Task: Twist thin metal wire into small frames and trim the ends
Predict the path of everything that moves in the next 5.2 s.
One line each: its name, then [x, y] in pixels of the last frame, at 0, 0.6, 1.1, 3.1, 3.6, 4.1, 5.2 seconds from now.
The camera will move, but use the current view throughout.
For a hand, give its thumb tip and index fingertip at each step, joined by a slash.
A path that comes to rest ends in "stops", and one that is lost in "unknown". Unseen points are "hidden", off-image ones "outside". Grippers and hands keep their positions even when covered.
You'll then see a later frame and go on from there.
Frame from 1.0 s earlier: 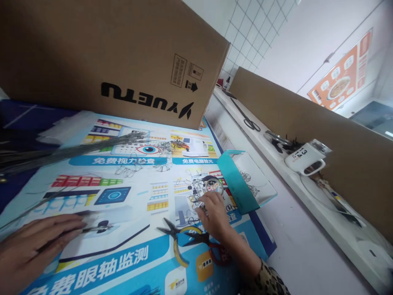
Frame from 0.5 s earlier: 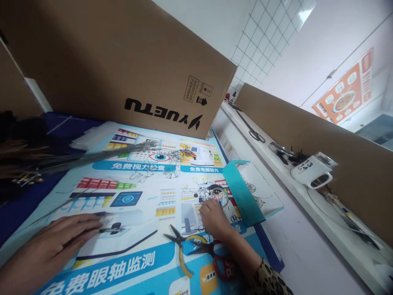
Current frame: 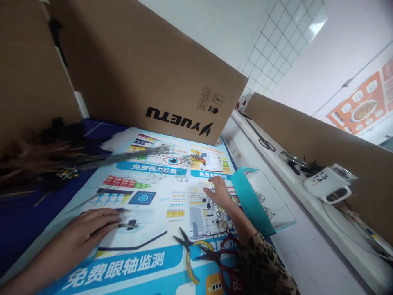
red-handled scissors: [220, 259] [220, 259] [220, 259] [224, 247] [214, 196] [201, 184] [203, 184]
yellow-handled pliers: [189, 247] [189, 247] [189, 247] [189, 247] [189, 247] [189, 247] [204, 232]
pile of wire frames: [221, 216] [202, 220] stops
right hand: [207, 190]/[209, 182] [207, 209]/[206, 211] [194, 216]/[190, 213] [231, 262]/[223, 245] [219, 205]/[214, 197] [201, 190]/[202, 189] [212, 226]/[208, 227]

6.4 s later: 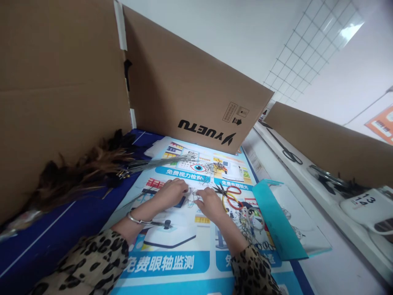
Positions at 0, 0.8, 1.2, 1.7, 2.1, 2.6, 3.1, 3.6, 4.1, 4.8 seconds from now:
small thin wire frame: hidden hidden hidden [193, 199] [193, 198] [188, 202] [175, 218] [173, 222] [174, 220] [177, 218]
right hand: [197, 201]/[198, 193] [196, 201]/[198, 194] [197, 200]/[198, 193] [197, 200]/[198, 194] [196, 200]/[198, 194] [192, 205]/[188, 203] [177, 223]/[178, 221] [177, 224]/[177, 226] [178, 221]/[176, 226] [182, 223]/[181, 227]

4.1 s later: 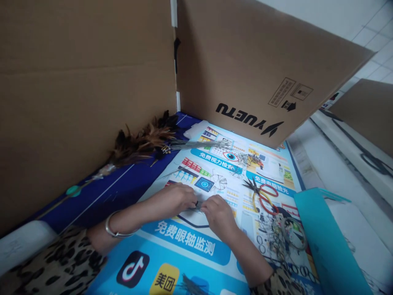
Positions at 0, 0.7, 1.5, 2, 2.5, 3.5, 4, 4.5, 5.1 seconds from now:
small thin wire frame: [200, 204] [204, 203] [205, 204] [206, 204] [206, 204] [209, 212] [206, 202] stops
left hand: [196, 203]/[195, 208] [199, 208]/[196, 210] [199, 200]/[202, 204] [206, 201]/[203, 203] [207, 202]/[204, 205] [193, 197]/[194, 200] [197, 203]/[200, 206] [198, 207]/[200, 210] [205, 202]/[205, 203]
right hand: [204, 207]/[201, 210] [208, 210]/[206, 214] [210, 206]/[206, 207] [210, 203]/[209, 202] [210, 202]/[210, 202] [214, 211]/[214, 215] [209, 207]/[208, 210] [212, 209]/[209, 212] [211, 203]/[210, 202]

